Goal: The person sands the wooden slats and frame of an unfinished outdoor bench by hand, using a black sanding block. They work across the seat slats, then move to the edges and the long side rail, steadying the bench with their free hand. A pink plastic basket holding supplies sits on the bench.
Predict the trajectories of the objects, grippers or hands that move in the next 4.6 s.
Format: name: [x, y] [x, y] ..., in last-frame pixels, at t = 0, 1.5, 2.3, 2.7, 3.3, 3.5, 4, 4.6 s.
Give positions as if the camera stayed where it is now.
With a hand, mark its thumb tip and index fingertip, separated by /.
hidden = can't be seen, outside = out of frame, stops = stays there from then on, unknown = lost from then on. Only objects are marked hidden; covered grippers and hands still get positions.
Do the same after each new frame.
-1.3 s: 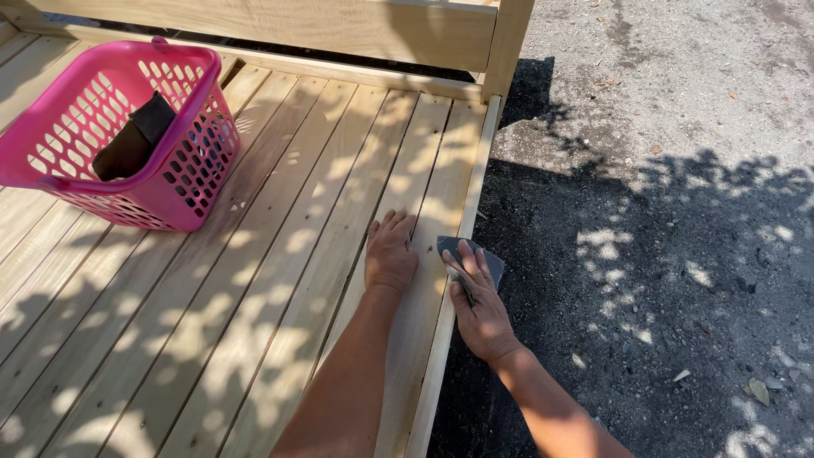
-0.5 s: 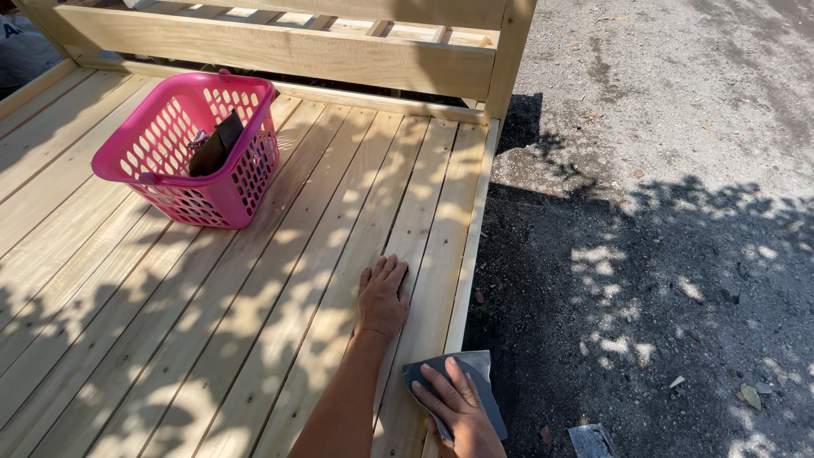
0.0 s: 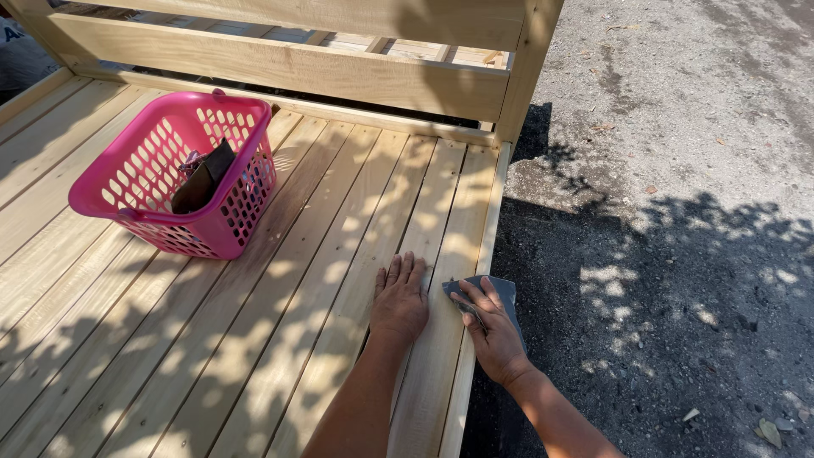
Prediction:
black sandpaper sheet: [486, 305] [498, 194] [482, 230] [487, 188] [477, 267] [482, 219] [489, 237] [497, 270]
left hand: [424, 287]/[418, 259] [446, 221]/[433, 196] [443, 217]/[431, 191] [443, 215]/[431, 191] [448, 223]/[435, 198] [449, 228]/[435, 203] [454, 257]/[440, 231] [458, 259]/[443, 230]
right hand: [464, 314]/[453, 298] [483, 203]/[474, 190] [476, 242]/[487, 217] [479, 199]/[482, 178] [467, 293]/[470, 261] [475, 239]/[481, 211] [481, 258]/[492, 234] [491, 282]/[497, 263]

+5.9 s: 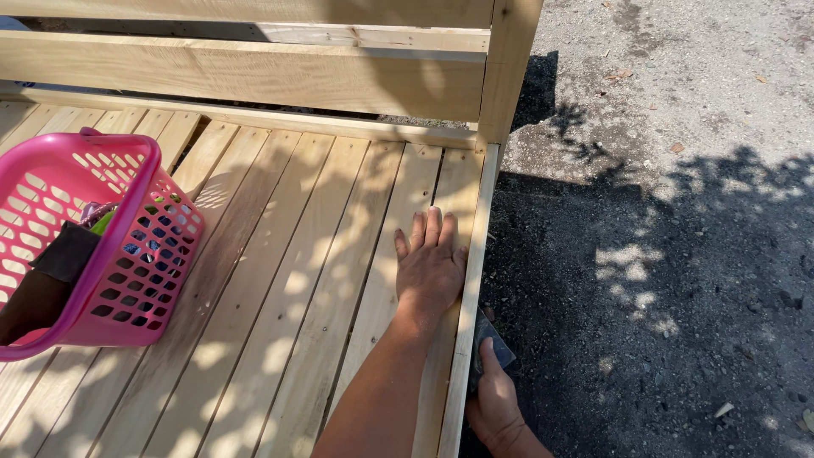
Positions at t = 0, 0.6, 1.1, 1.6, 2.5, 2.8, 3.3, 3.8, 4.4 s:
black sandpaper sheet: [491, 346] [488, 378] [491, 369] [497, 315] [500, 276] [499, 293] [500, 281] [502, 283] [504, 262]
left hand: [463, 248]/[447, 215] [463, 248]/[447, 215] [464, 247]/[447, 215] [464, 248]/[446, 216] [462, 255]/[444, 221] [463, 256]/[446, 220] [471, 216]/[456, 183] stops
right hand: [487, 346]/[458, 344] [482, 368]/[456, 369] [480, 358]/[465, 344] [492, 311]/[466, 301] [490, 271]/[462, 264] [493, 291]/[474, 281] [490, 275]/[461, 276] [493, 273]/[466, 287] [495, 262]/[468, 269]

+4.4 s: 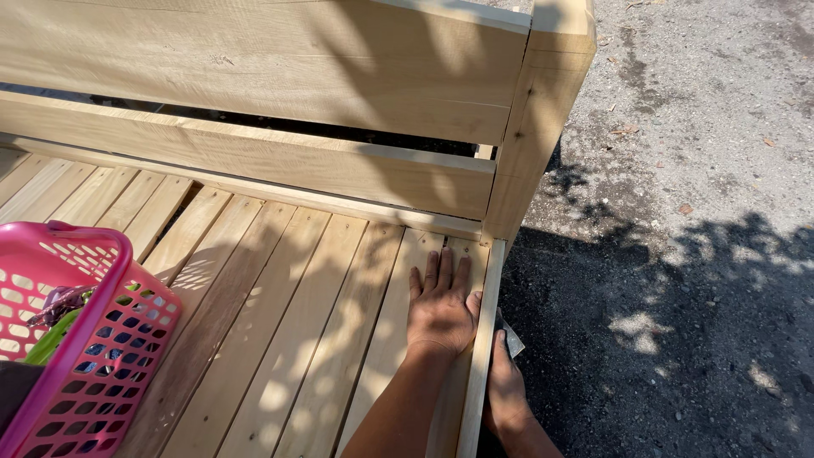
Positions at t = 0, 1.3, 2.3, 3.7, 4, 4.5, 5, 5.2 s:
black sandpaper sheet: [509, 338] [513, 280] [445, 346] [379, 429] [391, 376] [385, 394] [386, 403] [391, 382]
left hand: [479, 295]/[463, 257] [441, 310]/[429, 271] [429, 332]/[431, 322] [420, 421]/[422, 403] [431, 361]/[432, 357] [427, 376]/[428, 367] [429, 384]/[429, 379] [434, 373]/[432, 367]
right hand: [499, 340]/[471, 341] [477, 282]/[475, 253] [504, 332]/[488, 314] [459, 346]/[456, 329] [457, 351]/[455, 328] [468, 333]/[455, 321] [474, 337]/[457, 319] [477, 340]/[457, 318]

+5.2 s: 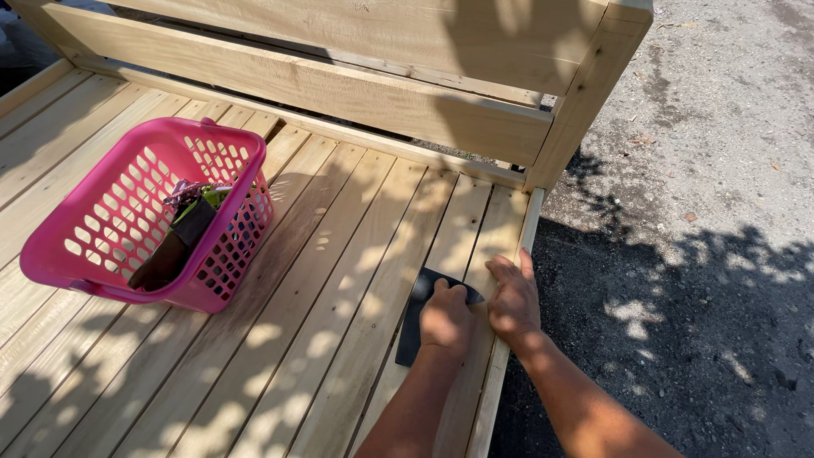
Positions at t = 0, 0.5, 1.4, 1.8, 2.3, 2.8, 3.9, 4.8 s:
black sandpaper sheet: [426, 312] [426, 300] [444, 251] [449, 232] [443, 246] [435, 251] [461, 234] [464, 245]
left hand: [464, 307]/[463, 303] [463, 291]/[462, 285] [479, 239]/[475, 237] [480, 218]/[475, 218] [477, 239]/[472, 236] [467, 227]/[464, 225] [481, 266]/[432, 222] [469, 272]/[442, 245]
right hand: [504, 283]/[488, 265] [499, 272]/[487, 244] [494, 226]/[494, 192] [496, 217]/[490, 191] [501, 221]/[491, 195] [500, 224]/[488, 207] [487, 232]/[482, 221] [483, 234]/[481, 225]

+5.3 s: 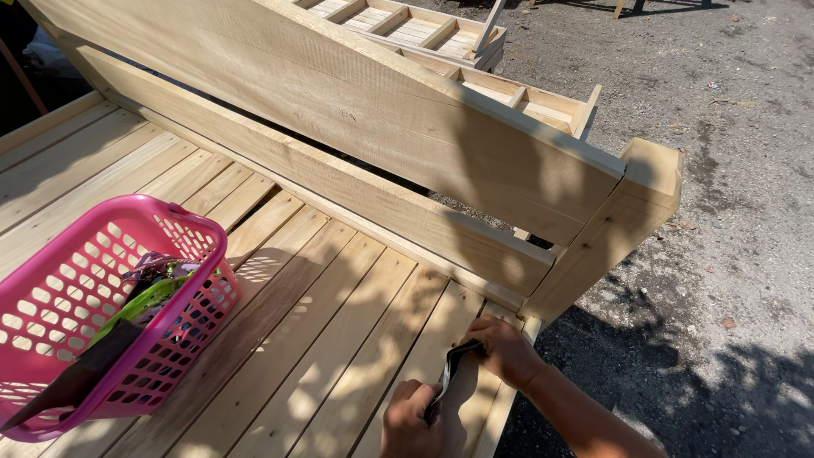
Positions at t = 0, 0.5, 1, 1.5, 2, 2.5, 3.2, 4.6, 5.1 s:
black sandpaper sheet: [450, 371] [463, 352] [474, 348] [481, 360] [484, 345] [495, 323] [444, 337] [410, 357] [415, 357]
left hand: [444, 405]/[441, 377] [459, 395]/[456, 373] [454, 384]/[458, 363] [464, 404]/[464, 365] [474, 380]/[474, 345] [503, 352]/[484, 333] [478, 309]/[477, 308] [454, 311]/[453, 313] [459, 309]/[453, 308]
right hand: [474, 355]/[464, 346] [483, 335]/[473, 331] [492, 322]/[484, 307] [483, 338]/[490, 328] [487, 316]/[494, 317] [491, 317]/[496, 315] [504, 310]/[492, 301] [481, 342]/[471, 341] [478, 347]/[476, 344]

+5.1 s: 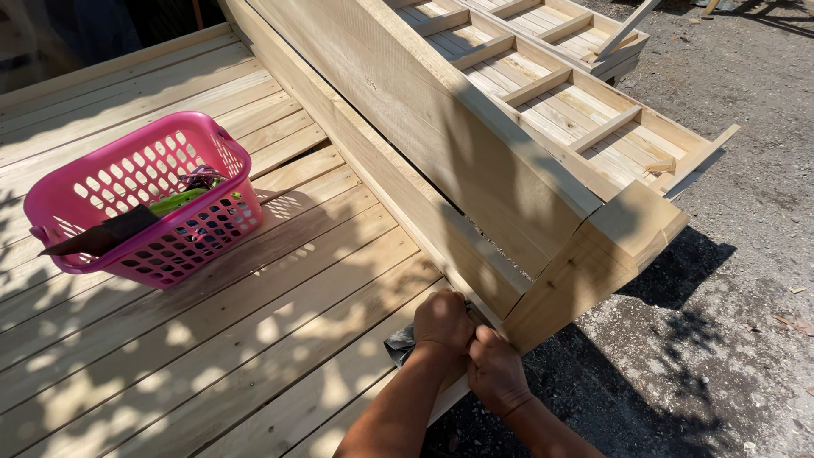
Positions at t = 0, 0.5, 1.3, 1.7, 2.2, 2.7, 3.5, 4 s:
black sandpaper sheet: [407, 341] [409, 337] [395, 353] [410, 335] [408, 342] [387, 353] [329, 404] outside
left hand: [465, 313]/[461, 310] [462, 306]/[460, 305] [444, 316]/[445, 313] [459, 301]/[459, 300] [463, 311]/[460, 307] [443, 328]/[443, 326] [388, 369]/[390, 367] outside
right hand: [470, 356]/[469, 353] [466, 357]/[464, 355] [466, 354]/[464, 355] [465, 355]/[464, 355] [463, 354]/[469, 355] [470, 350]/[465, 354] [422, 371]/[430, 328] [425, 362]/[440, 323]

